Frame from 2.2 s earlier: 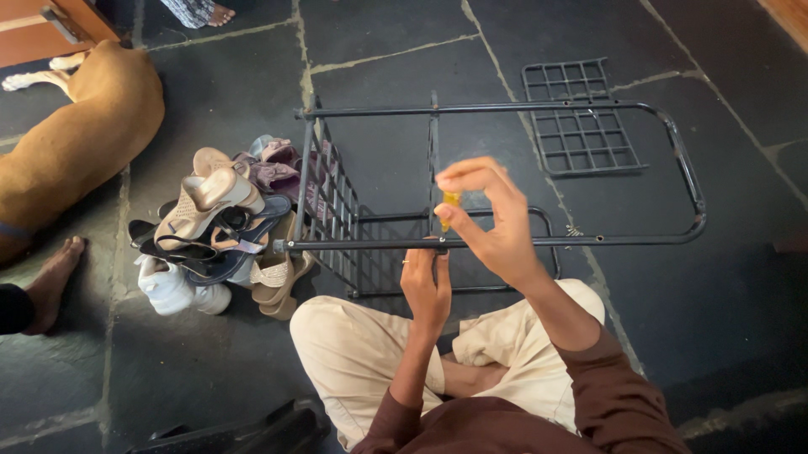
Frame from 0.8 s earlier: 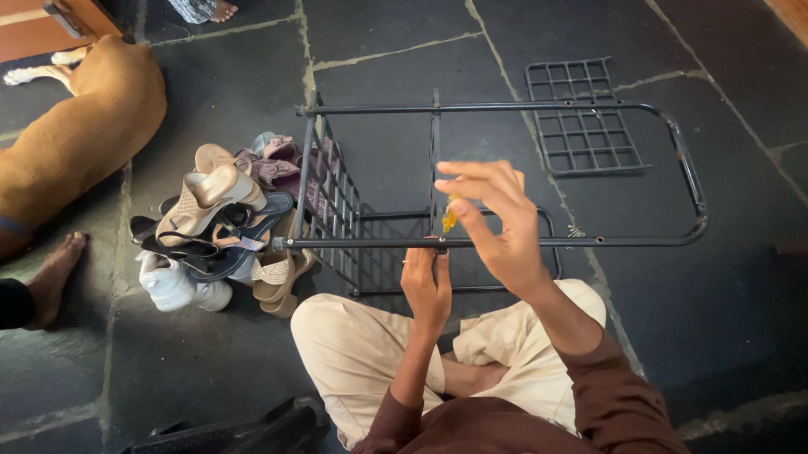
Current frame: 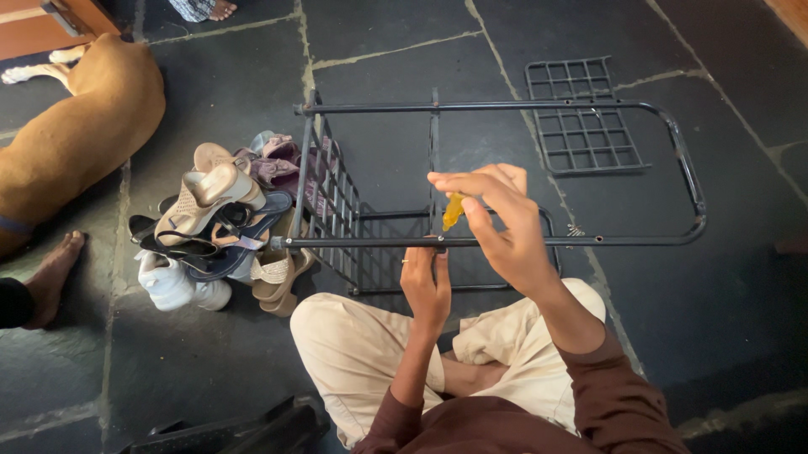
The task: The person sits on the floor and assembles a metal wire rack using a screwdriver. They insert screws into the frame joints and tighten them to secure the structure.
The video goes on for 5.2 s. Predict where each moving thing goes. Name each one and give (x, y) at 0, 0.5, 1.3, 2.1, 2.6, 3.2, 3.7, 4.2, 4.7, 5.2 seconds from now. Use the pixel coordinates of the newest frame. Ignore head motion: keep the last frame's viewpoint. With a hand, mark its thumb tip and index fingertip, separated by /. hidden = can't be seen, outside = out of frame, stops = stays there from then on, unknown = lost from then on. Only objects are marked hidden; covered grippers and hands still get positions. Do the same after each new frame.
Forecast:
yellow-handled screwdriver: (452, 212) (453, 212) (530, 192) (447, 246) (461, 242) (521, 311) (603, 288) (587, 302) (570, 317) (561, 313)
small silver screw: (441, 238) (442, 239) (438, 237) (431, 238) (435, 235) (472, 292) hidden hidden hidden hidden
left hand: (440, 249)/(438, 238) (442, 250)/(438, 239) (441, 251)/(439, 248) (402, 269)/(420, 270) (410, 268)/(429, 271) (464, 283)/(469, 272) (485, 301)/(487, 294) (521, 307)/(522, 297) (526, 299)/(520, 302) (537, 296)/(524, 310)
right hand: (465, 198)/(442, 189) (447, 204)/(452, 188) (533, 191)/(513, 181) (434, 245)/(437, 237) (440, 236)/(444, 228) (489, 299)/(486, 291) (584, 278)/(581, 273) (582, 247)/(583, 242) (551, 307)/(549, 297) (535, 306)/(533, 300)

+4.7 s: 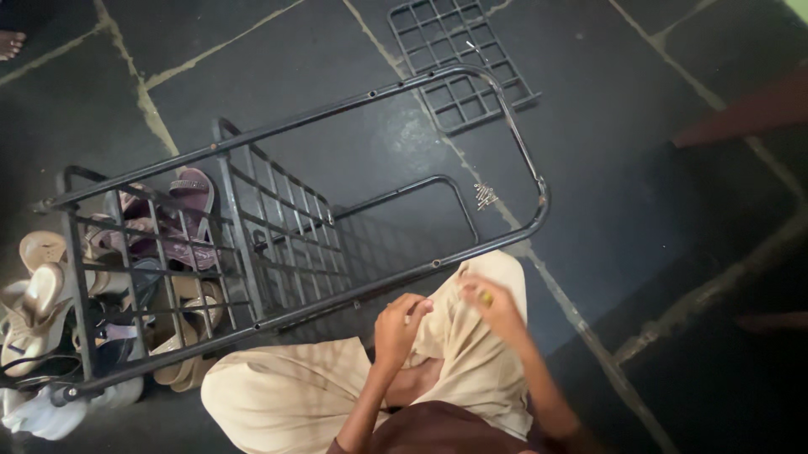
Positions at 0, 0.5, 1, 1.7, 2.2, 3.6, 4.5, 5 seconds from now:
black metal wire rack: (297, 233) (297, 233) (297, 233) (297, 233) (297, 233) (285, 203) (263, 189) (246, 214)
yellow-handled screwdriver: (485, 298) (469, 304) (490, 248) (509, 193) (539, 164) (509, 198) (449, 263) (373, 367)
left hand: (430, 303)/(427, 305) (439, 297)/(432, 313) (442, 304)/(440, 313) (423, 300)/(423, 309) (333, 322)/(340, 314) (174, 231)/(133, 230) (234, 215)/(222, 205) (189, 201)/(185, 193)
right hand: (464, 293)/(461, 283) (442, 305)/(439, 299) (522, 215)/(525, 211) (501, 189)/(502, 180) (522, 148)/(519, 150) (508, 158)/(498, 141) (451, 230)/(454, 213) (352, 354)/(351, 360)

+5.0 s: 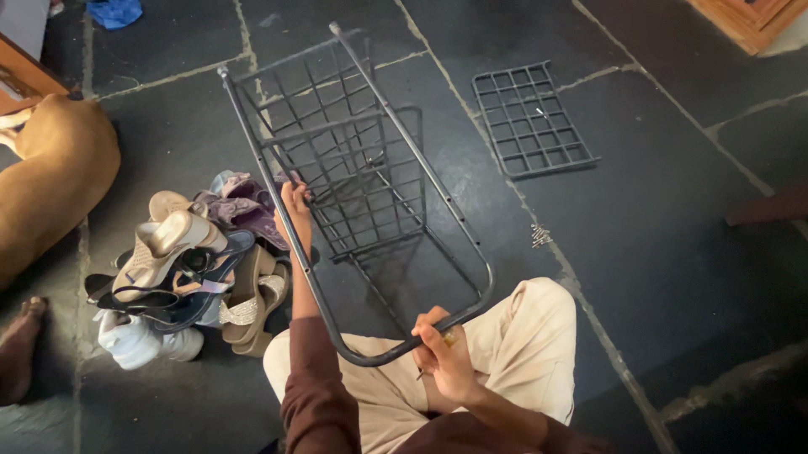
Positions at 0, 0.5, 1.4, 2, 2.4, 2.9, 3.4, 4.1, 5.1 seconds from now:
black metal wire rack: (360, 195) (368, 200) (365, 192) (368, 179) (401, 186) (414, 183) (414, 183) (405, 183) (425, 169)
yellow-handled screwdriver: (444, 342) (528, 284) (474, 209) (412, 227) (402, 270) (488, 275) (605, 448) (513, 235) (497, 229)
left hand: (298, 188)/(296, 182) (394, 296)/(378, 293) (417, 318)/(417, 311) (416, 315)/(410, 311) (418, 318)/(417, 316) (428, 312)/(420, 302) (400, 299)/(374, 273) (314, 303)/(278, 280) (285, 255)/(258, 227)
right hand: (429, 325)/(424, 333) (513, 268)/(508, 267) (454, 182)/(437, 174) (400, 200)/(399, 192) (390, 246)/(394, 238) (457, 266)/(455, 256) (450, 335)/(444, 330) (488, 228)/(504, 209) (487, 216)/(494, 219)

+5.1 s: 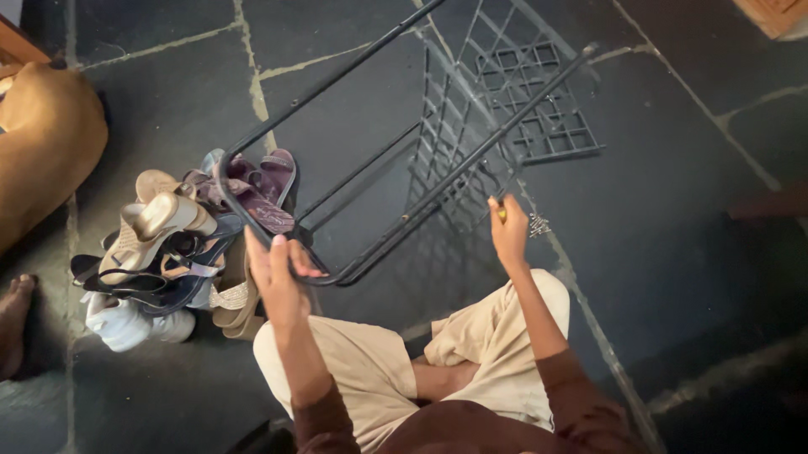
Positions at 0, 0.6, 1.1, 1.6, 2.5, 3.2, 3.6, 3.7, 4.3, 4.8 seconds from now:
black metal wire rack: (429, 151) (411, 176) (407, 183) (414, 186) (416, 184) (424, 209) (417, 204) (414, 198) (381, 202) (387, 204)
yellow-handled screwdriver: (501, 214) (491, 251) (477, 269) (542, 237) (495, 171) (510, 150) (503, 164) (493, 159) (443, 162) (482, 178)
left hand: (281, 239)/(253, 208) (216, 268)/(210, 239) (179, 280)/(195, 250) (456, 261)/(434, 230) (451, 235)/(443, 203) (490, 280)/(485, 234) (493, 274)/(484, 246) (489, 263)/(484, 251) (460, 258)/(438, 228) (444, 260)/(433, 231)
right hand: (492, 200)/(498, 205) (477, 234)/(483, 231) (458, 264)/(469, 249) (546, 230)/(544, 222) (494, 172)/(507, 154) (518, 140)/(524, 133) (520, 159)/(525, 153) (509, 154)/(516, 147) (452, 155)/(462, 149) (497, 160)/(504, 144)

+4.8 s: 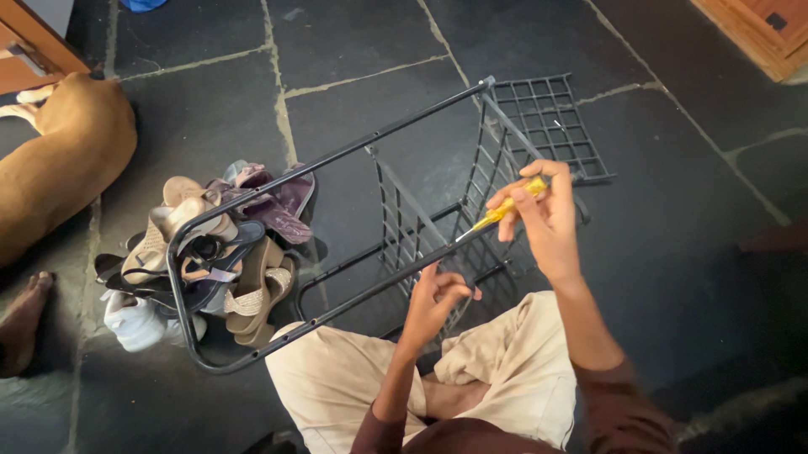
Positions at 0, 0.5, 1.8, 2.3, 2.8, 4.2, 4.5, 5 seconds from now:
yellow-handled screwdriver: (504, 207) (495, 212) (467, 214) (475, 217) (460, 224) (449, 207) (450, 216) (468, 209)
left hand: (459, 285)/(449, 255) (451, 264)/(458, 258) (454, 266)/(466, 263) (452, 262)/(463, 258) (456, 267)/(464, 259) (459, 264)/(468, 266) stops
right hand: (518, 190)/(525, 176) (492, 217)/(498, 192) (478, 201)/(458, 193) (481, 205)/(473, 197) (480, 203)/(475, 221) (451, 208)/(447, 197) (465, 213)/(442, 208) (474, 196)/(467, 216)

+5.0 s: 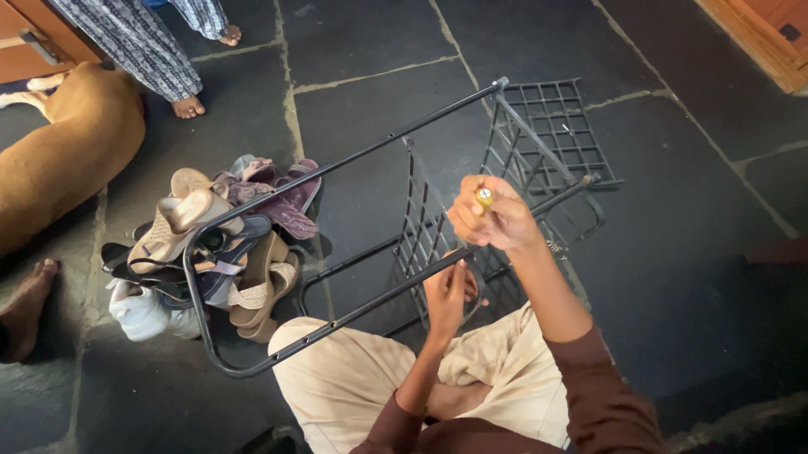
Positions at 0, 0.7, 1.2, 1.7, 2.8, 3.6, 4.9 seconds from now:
right hand: (487, 194)/(480, 214) (485, 193)/(460, 197) (481, 194)/(480, 189) (507, 181)/(469, 202) (500, 205)/(475, 186) (496, 200)/(460, 199) (499, 200)/(495, 192)

